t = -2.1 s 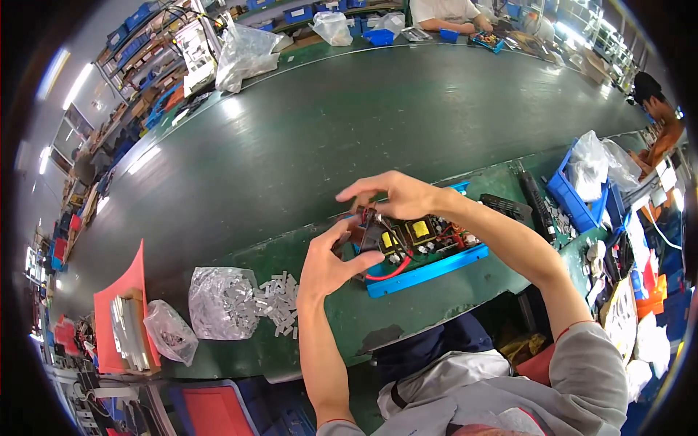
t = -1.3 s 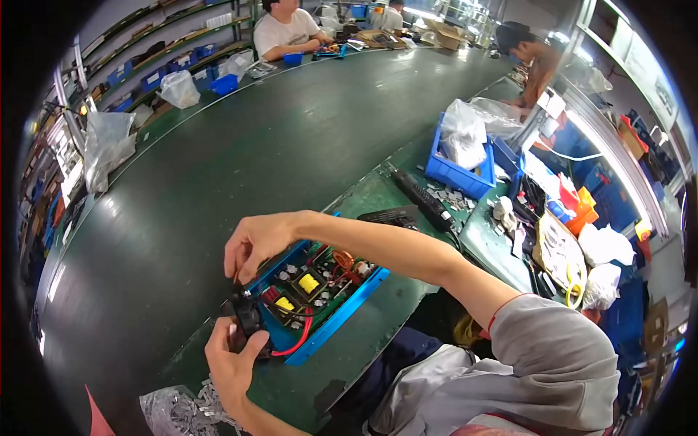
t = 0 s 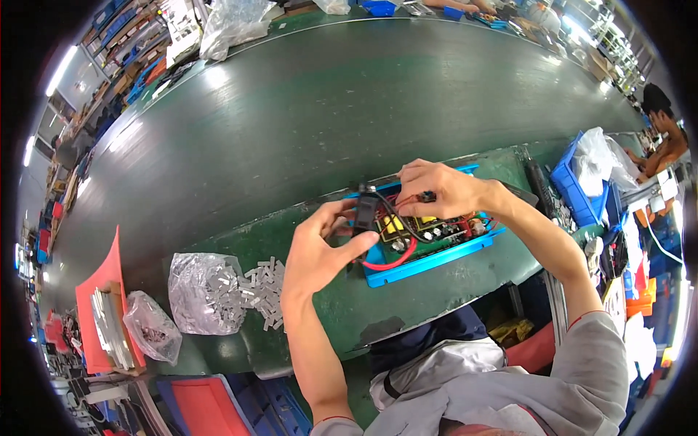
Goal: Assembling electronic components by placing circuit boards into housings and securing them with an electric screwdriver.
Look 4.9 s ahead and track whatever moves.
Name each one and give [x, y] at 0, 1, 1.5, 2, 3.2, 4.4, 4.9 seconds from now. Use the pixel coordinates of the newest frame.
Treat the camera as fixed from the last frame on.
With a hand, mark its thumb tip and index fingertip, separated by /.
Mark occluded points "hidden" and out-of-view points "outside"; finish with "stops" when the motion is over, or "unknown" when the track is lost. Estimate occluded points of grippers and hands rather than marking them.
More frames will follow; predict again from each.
blue housing with circuit board: [423, 231] [423, 231] [423, 231] [429, 247] [428, 243] [432, 228] [432, 228]
black dual-fan end panel: [365, 214] [414, 202] [379, 231] stops
left hand: [373, 241]/[357, 205] [398, 228]/[391, 192] [364, 269]/[343, 253] [394, 321]/[383, 307] [388, 313]/[379, 307] [261, 286]/[255, 284] [442, 301]/[442, 282]
right hand: [405, 215]/[399, 208] [438, 270]/[439, 258] [498, 263]/[505, 255] [497, 262]/[505, 240] [496, 257]/[499, 237] [513, 256]/[516, 241] [454, 306]/[450, 293]

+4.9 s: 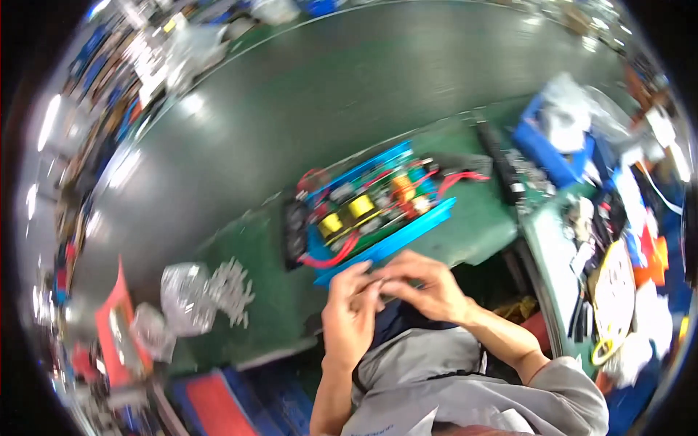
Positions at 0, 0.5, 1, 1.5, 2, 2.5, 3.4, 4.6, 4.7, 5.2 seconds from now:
black electric screwdriver: [499, 161] [499, 161] [499, 161] [499, 161] [500, 176] [487, 280] [419, 300] [443, 307] [444, 308] [439, 311]
metal tweezers: hidden [348, 307] [375, 274] [374, 272] [329, 259] [324, 230] [338, 237] [365, 260] stops
small metal clamp bar: hidden hidden [420, 272] [418, 263] [372, 248] [372, 242] [373, 233] [393, 224] stops
left hand: [371, 287]/[368, 268] [323, 290]/[359, 290] [382, 276]/[377, 263] [374, 272]/[371, 266] [342, 252]/[339, 249] [340, 227]/[336, 221] [353, 233]/[348, 227] [377, 252]/[374, 242] stops
right hand: [384, 291]/[378, 278] [416, 277]/[413, 269] [425, 270]/[418, 262] [477, 227]/[481, 213] [498, 198]/[519, 178] [475, 311]/[470, 297] [444, 315]/[431, 310] [464, 298]/[430, 336] [464, 299]/[432, 339] [465, 303]/[426, 337]

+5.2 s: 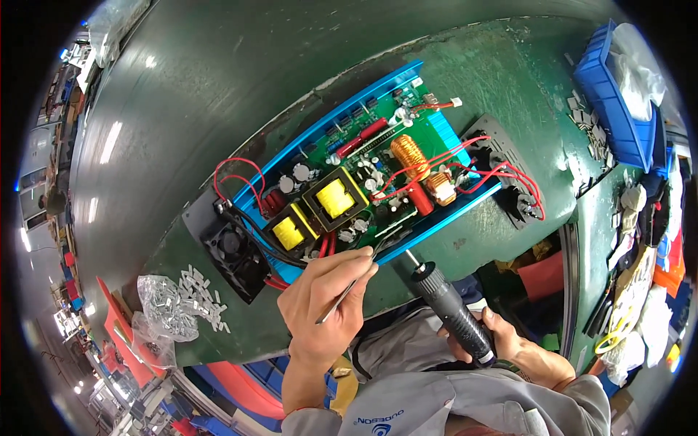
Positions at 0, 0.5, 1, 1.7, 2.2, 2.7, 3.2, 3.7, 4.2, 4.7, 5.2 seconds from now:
black dual-fan end panel: [227, 246] [227, 246] [227, 246] [227, 246] [242, 229] [331, 213] [240, 235] stops
black electric screwdriver: [453, 312] [448, 311] [447, 312] [566, 200] [559, 125] stops
metal tweezers: [346, 291] hidden hidden [273, 322] hidden hidden hidden hidden hidden [317, 358] [337, 310]
small metal clamp bar: hidden hidden hidden hidden hidden hidden hidden hidden [252, 303] [322, 300] [416, 287]
left hand: [373, 266]/[360, 258] [328, 327]/[323, 301] [373, 272]/[379, 242] [270, 292]/[258, 289] [249, 272]/[225, 257] [297, 245]/[285, 222] [224, 269]/[206, 257] [210, 278]/[200, 271] [246, 306]/[239, 292] [317, 338]/[346, 313] [361, 315]/[344, 286]
right hand: [486, 309]/[434, 332] [461, 340]/[433, 328] [476, 310]/[429, 326] [563, 231]/[553, 218] [538, 206]/[538, 188] [486, 258]/[484, 253] [487, 265]/[483, 258] [439, 289]/[435, 280] [405, 314]/[395, 300] [395, 341]/[391, 327] [428, 288]/[418, 273]

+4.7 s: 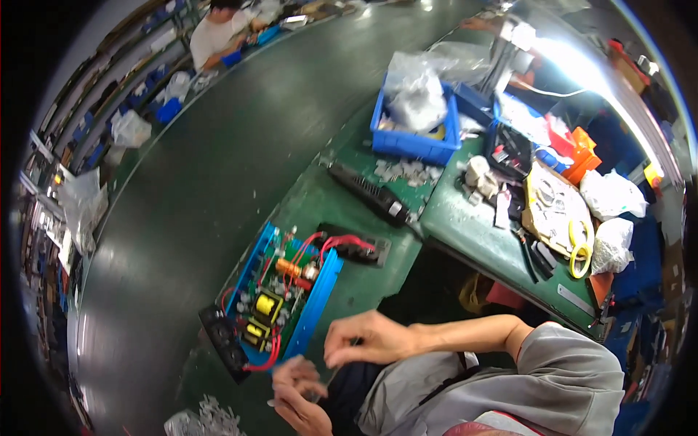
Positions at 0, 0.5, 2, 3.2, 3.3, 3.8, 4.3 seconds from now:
black electric screwdriver: [370, 194] [370, 194] [411, 331] [383, 348] stops
metal tweezers: [294, 399] [289, 358] [270, 345] [286, 351] [287, 354] [290, 359] hidden
small metal clamp bar: [287, 366] [333, 330] hidden [297, 319] [295, 318] [299, 321] hidden
left hand: [282, 376]/[303, 367] [302, 354]/[288, 344] [279, 339]/[275, 341] [294, 341]/[283, 337] [293, 342]/[283, 338] [297, 344]/[287, 339] [277, 366]/[272, 351]
right hand: [330, 361]/[326, 357] [339, 326]/[328, 321] [424, 364]/[416, 342] [398, 328]/[391, 368] [398, 326]/[392, 372] [404, 332]/[397, 375] [401, 359]/[402, 369]

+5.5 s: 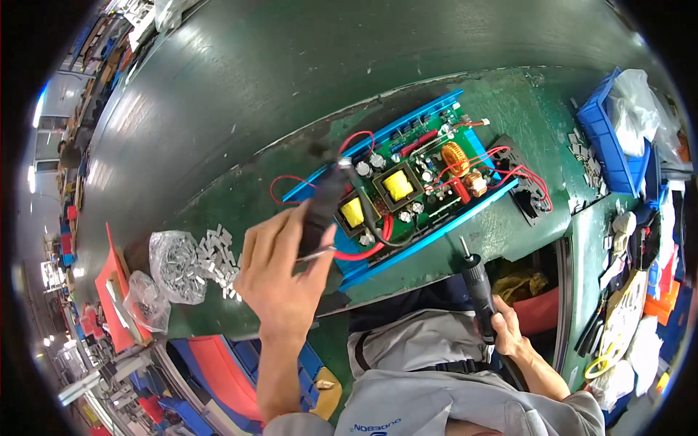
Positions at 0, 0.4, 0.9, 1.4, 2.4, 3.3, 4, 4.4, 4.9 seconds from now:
black dual-fan end panel: [323, 205] [330, 139] [324, 167] stops
black electric screwdriver: [480, 298] [474, 296] [470, 292] [473, 283] [430, 285] [427, 282] [429, 282] [414, 302] [413, 307]
metal tweezers: [314, 255] [335, 261] [358, 267] [379, 273] hidden hidden hidden hidden hidden
left hand: [328, 235]/[306, 215] [329, 171]/[314, 143] [321, 244]/[300, 231] [387, 247]/[365, 244] [295, 270]/[281, 267] [203, 255]/[200, 259] [311, 236]/[307, 232] [324, 243]/[318, 236] [311, 253]/[313, 243]
right hand: [494, 317]/[474, 308] [481, 318]/[466, 305] [476, 316]/[465, 303] [481, 309]/[464, 292] [442, 312]/[433, 290] [438, 306]/[425, 286] [435, 319]/[431, 296] [433, 328]/[426, 305] [442, 323]/[426, 308]

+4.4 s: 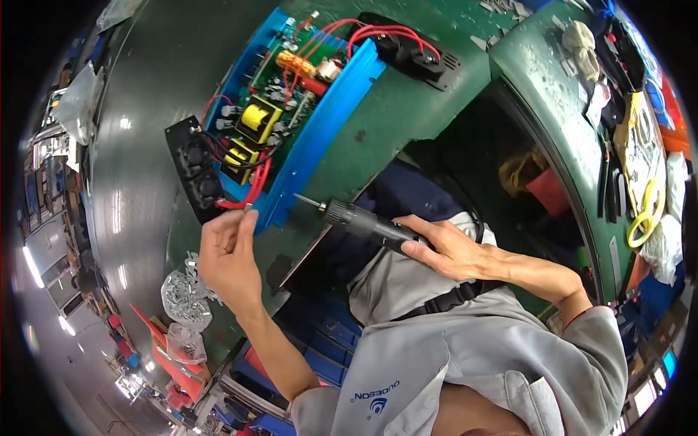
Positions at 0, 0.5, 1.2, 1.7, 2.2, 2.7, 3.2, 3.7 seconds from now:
black dual-fan end panel: [196, 169] [196, 169] [203, 153] [209, 156] [215, 158] [223, 157] [231, 161] [231, 161]
black electric screwdriver: [373, 227] [369, 232] [369, 236] [389, 246] [390, 248] [388, 249] [389, 248] [397, 246]
left hand: [242, 215]/[237, 212] [253, 227]/[253, 217] [259, 198]/[258, 188] [274, 204]/[271, 191] [278, 205]/[272, 193] [278, 205]/[272, 195] [266, 223]/[268, 197] [277, 233]/[271, 207]
right hand: [404, 246]/[393, 224] [403, 238]/[391, 227] [397, 232]/[384, 251] [409, 232]/[393, 266] [411, 229]/[390, 269] [408, 226]/[386, 273] [410, 227]/[389, 268] [414, 231]/[393, 265]

